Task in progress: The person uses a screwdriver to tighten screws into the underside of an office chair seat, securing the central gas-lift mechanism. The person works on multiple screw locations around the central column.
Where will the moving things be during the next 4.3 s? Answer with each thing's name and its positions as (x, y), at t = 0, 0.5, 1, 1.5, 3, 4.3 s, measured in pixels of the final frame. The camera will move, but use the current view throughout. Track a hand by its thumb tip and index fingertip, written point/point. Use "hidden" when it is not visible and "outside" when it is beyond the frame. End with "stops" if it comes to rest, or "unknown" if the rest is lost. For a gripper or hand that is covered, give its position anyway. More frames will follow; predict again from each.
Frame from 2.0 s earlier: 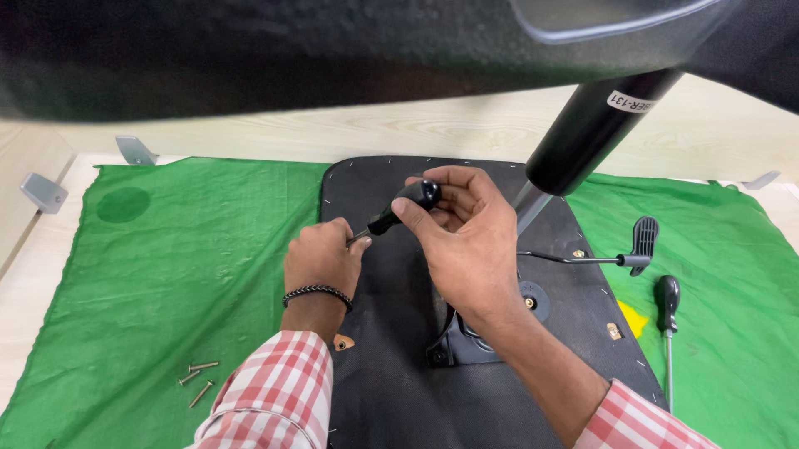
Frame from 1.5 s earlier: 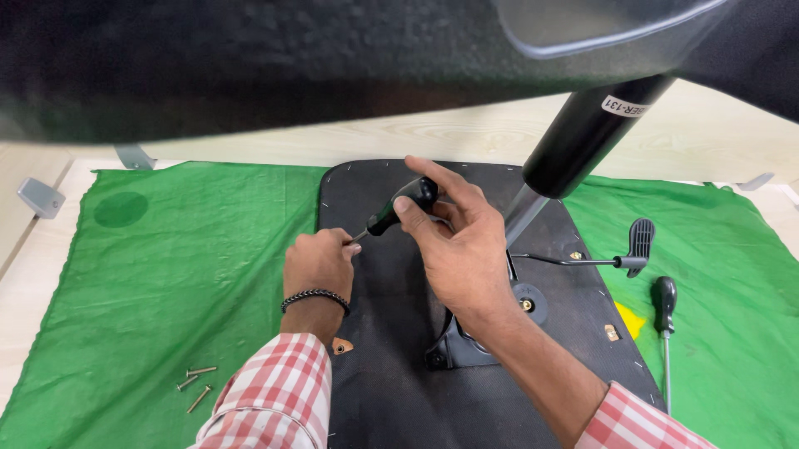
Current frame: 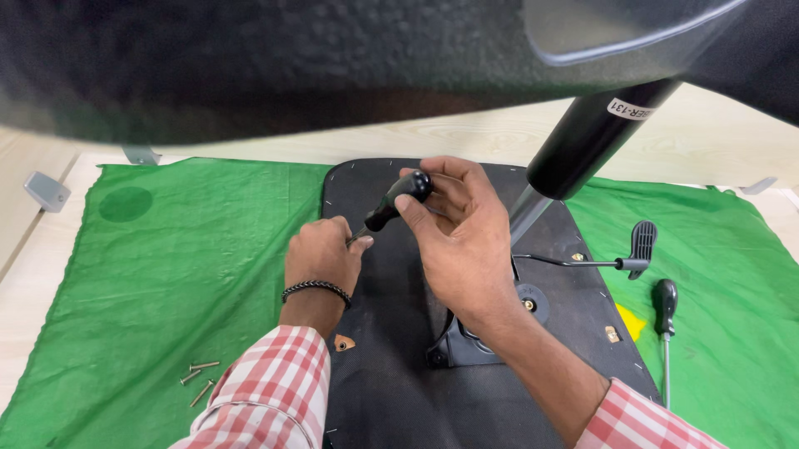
left hand: (369, 242)/(346, 246) (367, 240)/(355, 241) (367, 235)/(362, 236) (375, 238)/(354, 242) (365, 241)/(355, 238) (357, 245)/(345, 247)
right hand: (405, 200)/(421, 164) (406, 206)/(411, 158) (412, 208)/(417, 160) (412, 205)/(417, 158) (407, 199)/(407, 155) (417, 194)/(441, 161)

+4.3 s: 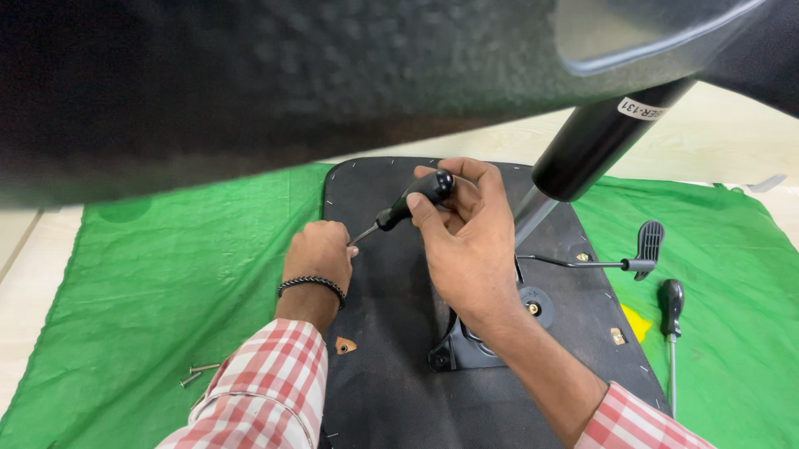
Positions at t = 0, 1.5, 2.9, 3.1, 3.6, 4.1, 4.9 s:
left hand: (356, 248)/(345, 249) (364, 240)/(362, 228) (353, 251)/(345, 251) (352, 247)/(344, 245) (363, 233)/(353, 238) (374, 241)/(352, 244) (376, 237)/(353, 249)
right hand: (417, 197)/(441, 163) (409, 205)/(399, 155) (395, 199)/(395, 160) (399, 193)/(425, 168) (402, 198)/(404, 139) (408, 183)/(423, 146) (404, 189)/(425, 159)

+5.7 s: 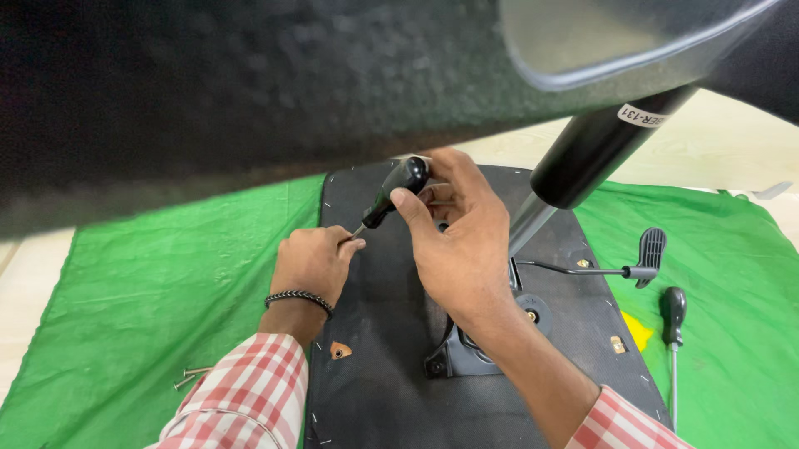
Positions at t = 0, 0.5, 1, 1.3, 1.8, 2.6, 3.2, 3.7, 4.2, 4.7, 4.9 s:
right hand: (396, 194)/(412, 159) (405, 194)/(426, 161) (405, 193)/(428, 161) (407, 190)/(413, 152) (409, 184)/(423, 147) (412, 193)/(424, 143) (413, 194)/(437, 160) (408, 195)/(414, 151) (406, 189)/(412, 151) (409, 190)/(418, 140) (398, 192)/(411, 146)

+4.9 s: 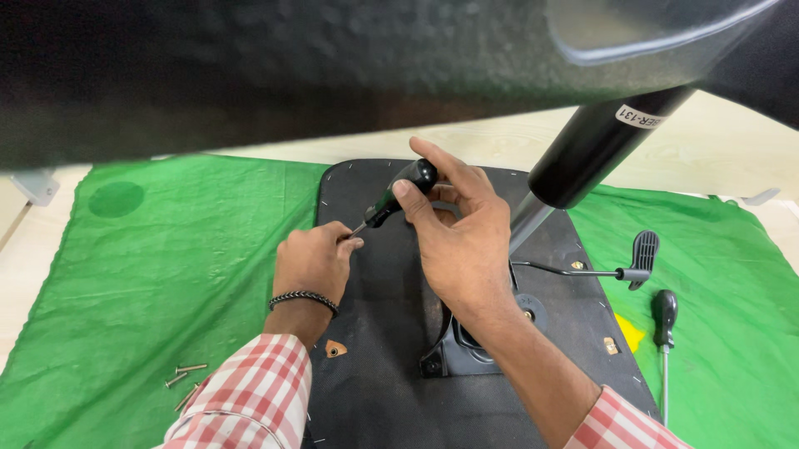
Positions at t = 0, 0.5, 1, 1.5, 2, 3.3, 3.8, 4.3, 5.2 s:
black-handled screwdriver: (385, 207) (382, 206) (382, 206) (391, 219) (383, 214) (380, 214) (368, 216) (376, 212) (384, 209)
left hand: (359, 237)/(351, 238) (365, 246)/(344, 248) (356, 234)/(351, 233) (358, 242)/(350, 241) (363, 239)/(352, 243) (364, 246)/(345, 247) (342, 248)/(343, 242) (352, 252)/(341, 245) (366, 235)/(352, 239)
right hand: (401, 188)/(414, 143) (401, 196)/(415, 150) (402, 192)/(416, 145) (399, 194)/(412, 163) (394, 195)/(417, 171) (399, 195)/(422, 160) (376, 202)/(383, 155) (391, 197)/(400, 149) (403, 199)/(417, 151)

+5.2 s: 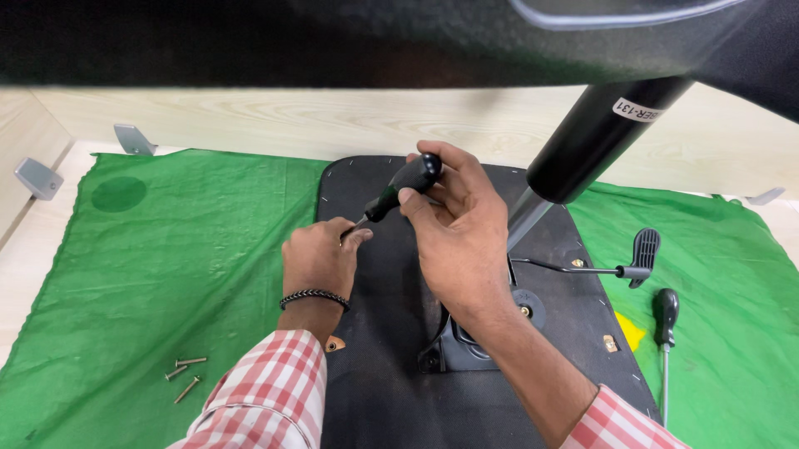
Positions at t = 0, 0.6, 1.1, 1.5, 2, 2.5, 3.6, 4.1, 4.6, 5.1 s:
black-handled screwdriver: (386, 202) (380, 200) (377, 202) (377, 204) (376, 215) (376, 213) (374, 210) (369, 208) (373, 216) (408, 234)
left hand: (369, 230)/(355, 234) (342, 244)/(345, 235) (340, 252)/(341, 233) (343, 246)/(344, 239) (343, 247)/(348, 240) (356, 236)/(350, 233) (336, 247)/(345, 228) (349, 245)/(344, 236) (348, 244)/(344, 235) (347, 245)/(326, 235)
right hand: (405, 193)/(420, 145) (405, 189)/(409, 125) (397, 187)/(413, 136) (382, 188)/(408, 158) (376, 190)/(402, 198) (381, 200)/(401, 192) (362, 203)/(402, 202) (362, 209)/(380, 199) (371, 222)/(375, 202) (424, 220)/(426, 215)

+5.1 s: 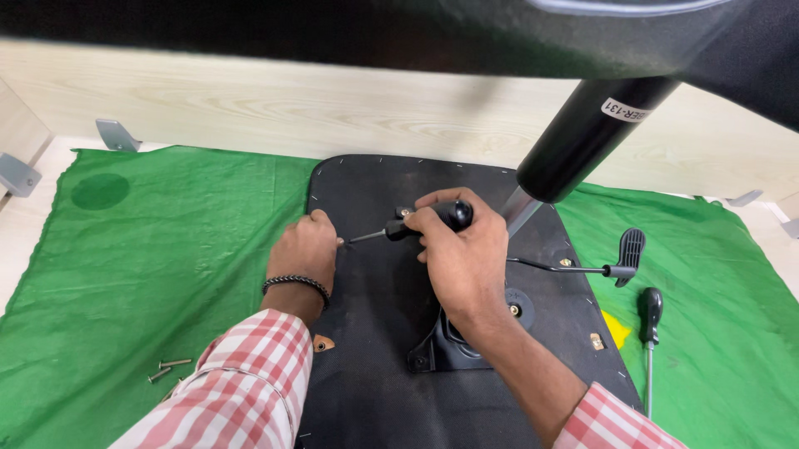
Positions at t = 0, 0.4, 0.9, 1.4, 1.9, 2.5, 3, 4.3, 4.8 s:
black-handled screwdriver: (399, 229) (403, 239) (405, 240) (406, 241) (405, 243) (403, 241) (390, 280) (382, 299) (384, 298)
long metal screw: hidden hidden hidden hidden hidden (266, 255) (220, 295) (224, 327) hidden
left hand: (338, 243)/(317, 233) (320, 239)/(320, 242) (333, 248)/(324, 224) (320, 246)/(321, 246) (337, 232)/(329, 239) (268, 255)/(256, 260) (221, 302)/(208, 296) (214, 335)/(207, 321) (242, 328)/(241, 308)
right hand: (415, 215)/(417, 211) (420, 224)/(423, 223) (424, 227)/(426, 229) (423, 227)/(425, 228) (425, 229)/(424, 231) (413, 231)/(416, 228) (393, 300)/(405, 276) (389, 343)/(407, 307) (391, 347)/(409, 309)

